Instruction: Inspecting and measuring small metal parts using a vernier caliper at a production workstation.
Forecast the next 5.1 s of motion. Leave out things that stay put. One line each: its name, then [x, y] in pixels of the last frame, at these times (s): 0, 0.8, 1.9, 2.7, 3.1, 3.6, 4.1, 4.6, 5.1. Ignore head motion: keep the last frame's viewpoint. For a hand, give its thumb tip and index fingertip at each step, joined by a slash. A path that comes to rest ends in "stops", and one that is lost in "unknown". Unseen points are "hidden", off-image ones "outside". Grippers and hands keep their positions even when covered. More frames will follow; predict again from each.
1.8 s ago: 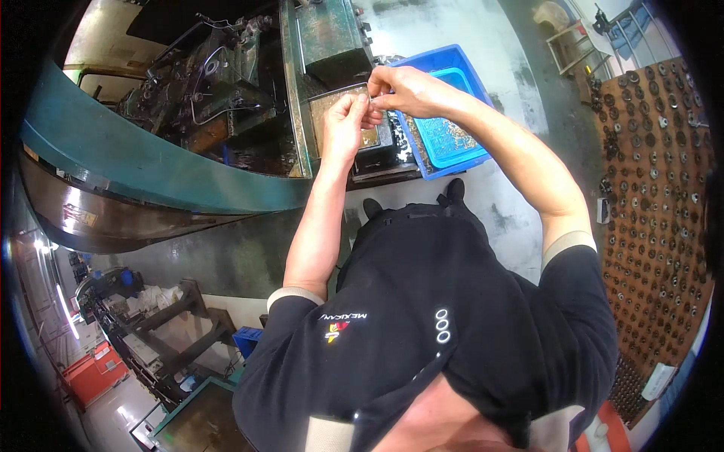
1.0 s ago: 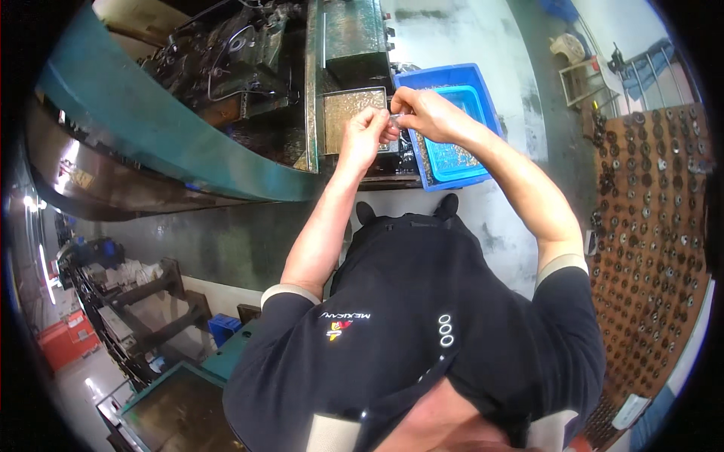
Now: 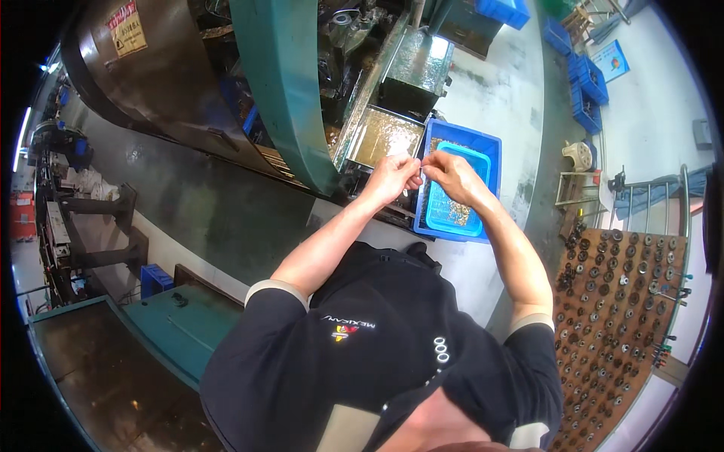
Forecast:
short dark metal pin: [423, 166] [427, 164] [425, 165] [421, 165] [427, 151] [384, 131] hidden hidden hidden
left hand: [417, 161]/[417, 176] [420, 157]/[421, 171] [416, 159]/[417, 174] [415, 161]/[416, 177] [406, 177]/[409, 189] [280, 163]/[286, 160] [276, 166]/[275, 164] [246, 152]/[248, 153] [246, 156]/[250, 153]
right hand: [429, 165]/[433, 168] [429, 166]/[434, 167] [428, 166]/[431, 164] [426, 170]/[432, 167] [433, 155]/[435, 158] [392, 133]/[391, 133] [297, 71]/[298, 63] [287, 70]/[292, 66] [291, 73]/[296, 70]

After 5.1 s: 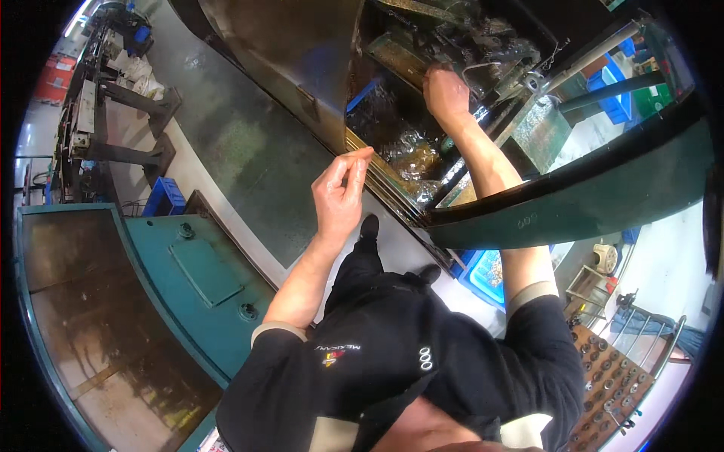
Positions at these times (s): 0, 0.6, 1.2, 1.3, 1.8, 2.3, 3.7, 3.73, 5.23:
small metal part: hidden hidden [498, 256] [511, 265] [525, 280] stops
short dark metal pin: hidden hidden [521, 260] [529, 275] hidden hidden hidden hidden hidden
thin silver metal rod: hidden [417, 69] [513, 266] [521, 280] [526, 287] [532, 294] [532, 291] [532, 291] [532, 285]
left hand: [362, 160]/[366, 157] [374, 189]/[378, 188] [496, 252]/[494, 265] [509, 257]/[504, 271] [525, 273]/[518, 285] [524, 273]/[517, 281] [525, 277]/[517, 282] [524, 277]/[517, 282] [522, 275]/[519, 276]
right hand: [427, 79]/[432, 78] [430, 81]/[434, 77] [527, 272]/[527, 268] [531, 285]/[531, 282] unknown

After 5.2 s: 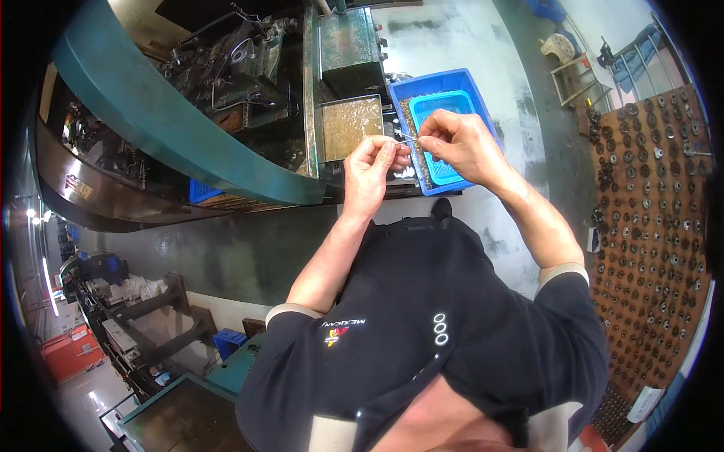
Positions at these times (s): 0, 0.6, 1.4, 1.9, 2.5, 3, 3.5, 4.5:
thin silver metal rod: [409, 139] [467, 151] hidden hidden hidden hidden hidden hidden
left hand: [393, 142]/[401, 146] [430, 147]/[435, 155] [372, 189]/[377, 192] [356, 195]/[361, 198] [378, 204]/[384, 206] [413, 216]/[418, 217] [444, 287]/[447, 283] [515, 379]/[515, 375]
right hand: [426, 140]/[430, 136] [479, 157]/[480, 156] [273, 119]/[272, 115] [238, 118]/[237, 112] [368, 104]/[364, 95] [430, 90]/[424, 85] [449, 106]/[443, 103] [469, 309]/[457, 301]

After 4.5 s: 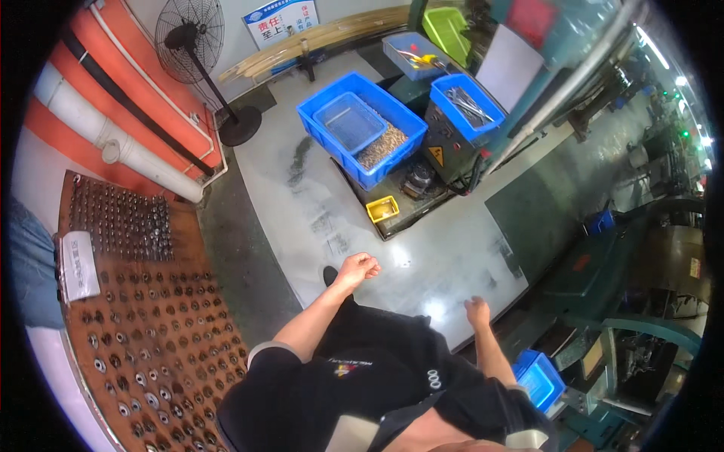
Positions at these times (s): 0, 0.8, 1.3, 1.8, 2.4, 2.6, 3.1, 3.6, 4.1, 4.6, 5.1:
caliper with yellow dial: [416, 59] [416, 59] [416, 59] [417, 72] [421, 69] [421, 54] [408, 43] [344, 88] [349, 111] [369, 103] [376, 97]
left hand: [374, 259]/[376, 264] [331, 152]/[332, 153] [294, 125]/[296, 129] [299, 109]/[301, 113] [305, 100]/[306, 105] [311, 98]/[312, 101] [350, 64]/[351, 70] [352, 75]/[352, 78] [358, 87]/[358, 94] [355, 79]/[356, 86] [351, 85]/[355, 89]
right hand: [465, 300]/[473, 298] [390, 147]/[399, 143] [413, 58]/[417, 58] [408, 63]/[411, 65] [413, 55]/[420, 56] [420, 47]/[426, 48] [441, 33]/[442, 41] [349, 106]/[353, 111] [339, 121]/[349, 130] [351, 103]/[364, 116] [358, 97]/[369, 113]

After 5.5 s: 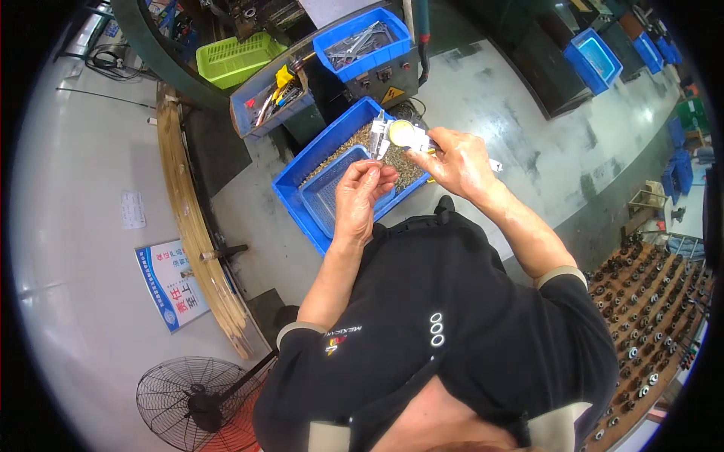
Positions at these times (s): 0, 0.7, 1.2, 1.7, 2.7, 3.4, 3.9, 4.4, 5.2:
caliper with yellow dial: [412, 137] [410, 143] [413, 142] [417, 144] [424, 146] [423, 151] [425, 160] [431, 156] [418, 164]
left hand: [375, 168]/[379, 165] [370, 164]/[375, 162] [374, 167]/[379, 166] [378, 169]/[385, 170] [382, 172]/[390, 173] [363, 161]/[374, 161] [369, 162]/[380, 164] [376, 163]/[386, 169] [365, 150]/[375, 154]
right hand: [413, 158]/[434, 143] [422, 160]/[431, 149] [423, 160]/[438, 152] [427, 162]/[440, 153] [434, 163]/[446, 152] [440, 169]/[440, 150] [442, 175]/[441, 153] [443, 174]/[439, 151] [431, 180]/[421, 133]

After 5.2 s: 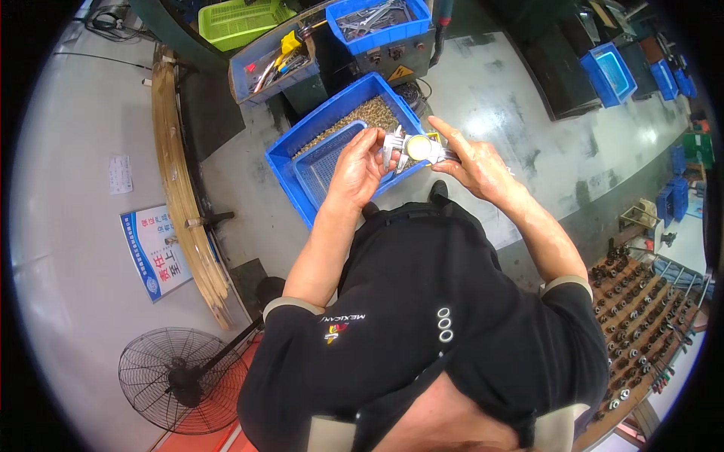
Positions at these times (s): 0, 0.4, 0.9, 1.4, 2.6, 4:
caliper with yellow dial: [428, 150] [439, 131] [432, 138] [426, 146] [438, 132] [444, 132]
left hand: [372, 128]/[382, 134] [368, 138]/[379, 143] [359, 130]/[373, 133] [389, 134]/[398, 128] [383, 146]/[391, 148] [387, 152]/[396, 153]
right hand: [438, 169]/[434, 118] [447, 154]/[450, 102] [439, 160]/[441, 109] [437, 169]/[434, 112] [450, 154]/[461, 138] [454, 154]/[470, 146]

